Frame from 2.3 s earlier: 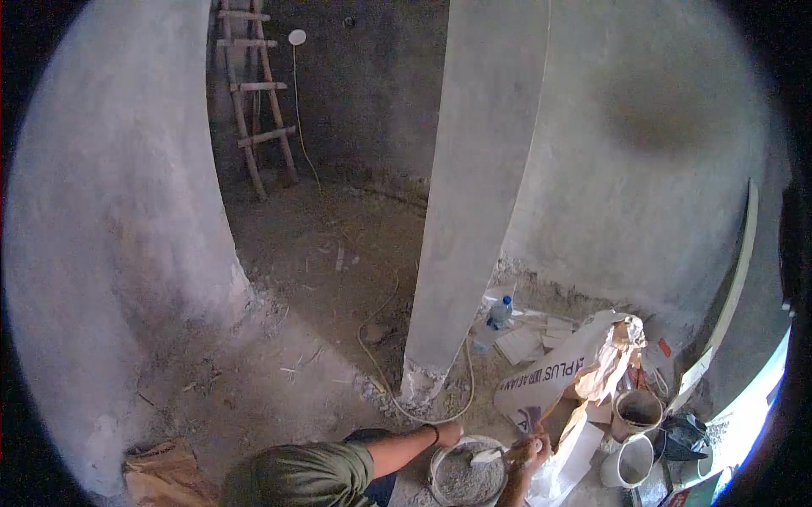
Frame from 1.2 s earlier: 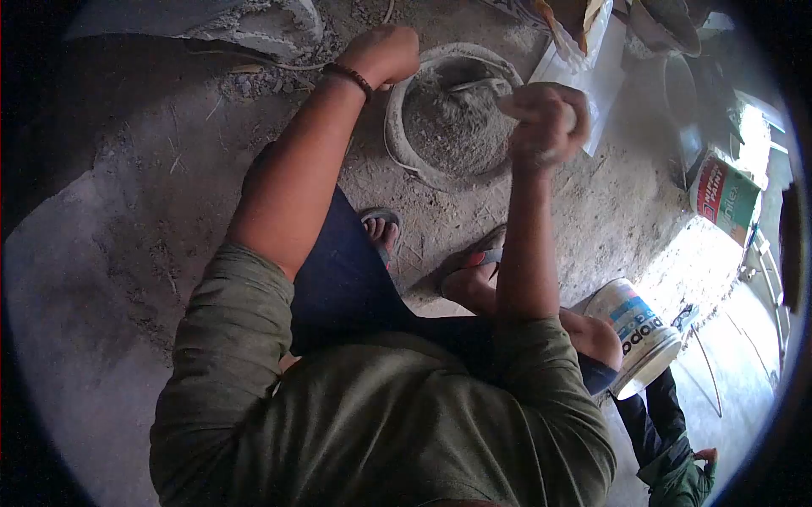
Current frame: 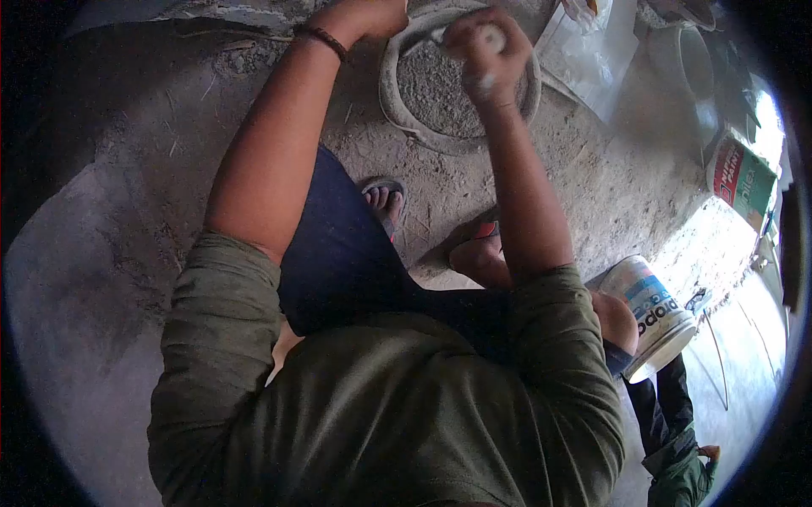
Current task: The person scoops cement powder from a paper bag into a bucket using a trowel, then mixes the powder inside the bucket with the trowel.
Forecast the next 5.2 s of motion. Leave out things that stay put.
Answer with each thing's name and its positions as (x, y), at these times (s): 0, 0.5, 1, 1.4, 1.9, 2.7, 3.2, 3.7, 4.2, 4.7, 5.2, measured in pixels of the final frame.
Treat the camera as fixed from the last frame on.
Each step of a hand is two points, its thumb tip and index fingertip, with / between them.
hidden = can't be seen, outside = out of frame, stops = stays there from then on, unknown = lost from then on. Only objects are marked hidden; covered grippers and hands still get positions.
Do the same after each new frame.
metal trowel with wooden handle: (443, 37) (478, 37) (495, 33) (490, 47) (488, 29) (482, 43) (444, 61) (461, 61) (452, 59) (452, 61) (458, 62)
left hand: (391, 27)/(382, 27) (400, 16)/(391, 17) (390, 44)/(371, 45) (403, 32)/(393, 26) (410, 28)/(407, 24) (411, 22)/(414, 21) (409, 22)/(405, 25) (403, 24)/(400, 26) (404, 27)/(400, 28) (400, 28)/(395, 26) (403, 23)/(403, 19)
right hand: (480, 30)/(479, 31) (522, 26)/(519, 29) (553, 41)/(550, 44) (558, 50)/(556, 50) (556, 13)/(548, 15) (571, 32)/(554, 26) (488, 23)/(481, 28) (518, 39)/(503, 39) (504, 27)/(491, 32) (509, 25)/(496, 27) (535, 21)/(511, 34)

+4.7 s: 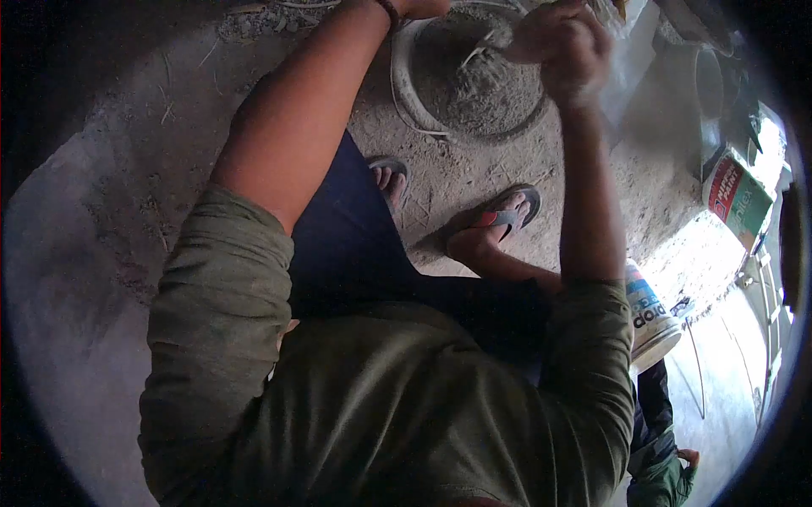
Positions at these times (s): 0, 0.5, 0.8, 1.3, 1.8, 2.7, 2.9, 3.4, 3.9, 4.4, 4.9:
metal trowel with wooden handle: (496, 44) (504, 47) (525, 28) (532, 39) (462, 44) (487, 31) (442, 48) (541, 31) (456, 5) (452, 8) (442, 14)
cement mixing bucket with wire handle: (469, 71) (471, 73) (470, 77) (455, 81) (445, 85) (449, 86) (445, 87) (438, 78) (429, 78) stops
left hand: (431, 5)/(424, 2) (432, 1)/outside (446, 1)/(424, 4) (417, 11)/(394, 21) (401, 2)/(383, 9) (405, 10)/(387, 22) outside/(415, 7) outside/(383, 6) outside/(370, 6) outside/(359, 4) outside/(373, 8)
right hand: (561, 20)/(547, 20) (591, 22)/(559, 29) (607, 25)/(589, 22) (614, 42)/(605, 35) (505, 18)/(510, 23) (580, 14)/(549, 11) (479, 23)/(478, 25) (644, 59)/(638, 39) outside outside outside

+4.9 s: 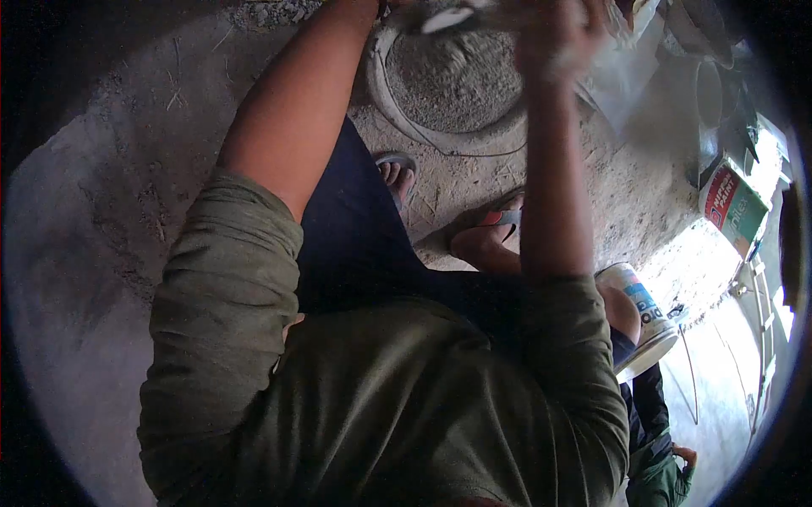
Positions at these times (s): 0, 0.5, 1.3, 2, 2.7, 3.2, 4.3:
metal trowel with wooden handle: (480, 11) (483, 8) (460, 45) (595, 19) (582, 34) (507, 49) (483, 65)
cement mixing bucket with wire handle: (449, 76) (451, 75) (453, 74) (500, 73) (484, 88) (476, 91) (483, 92)
left hand: outside/(397, 4) outside outside/(401, 5) (458, 35)/(440, 47) (426, 33)/(418, 21) (442, 20)/(429, 24) (437, 18)/(426, 27)
right hand: outside outside (478, 16)/(479, 20) (689, 28)/(670, 21) (641, 36)/(636, 34) (538, 30)/(534, 32) (510, 37)/(501, 39)

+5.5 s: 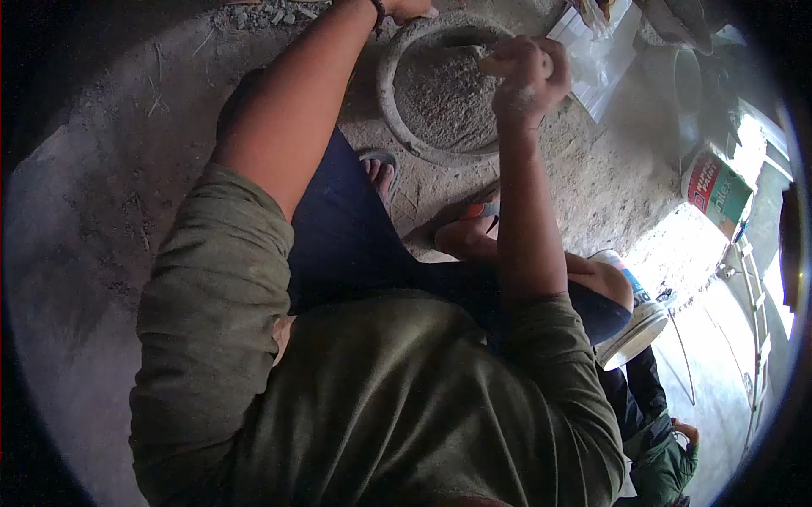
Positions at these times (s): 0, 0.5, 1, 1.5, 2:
metal trowel with wooden handle: (483, 60) (464, 55) (554, 29) (597, 90) (644, 90)
left hand: (424, 13)/(400, 14) (424, 8)/(402, 15) outside (434, 7)/(426, 4) (438, 18)/(427, 15)
right hand: (527, 41)/(524, 46) (502, 28)/(500, 30) (634, 47)/(641, 23) (650, 82)/(669, 74) (683, 154)/(681, 144)

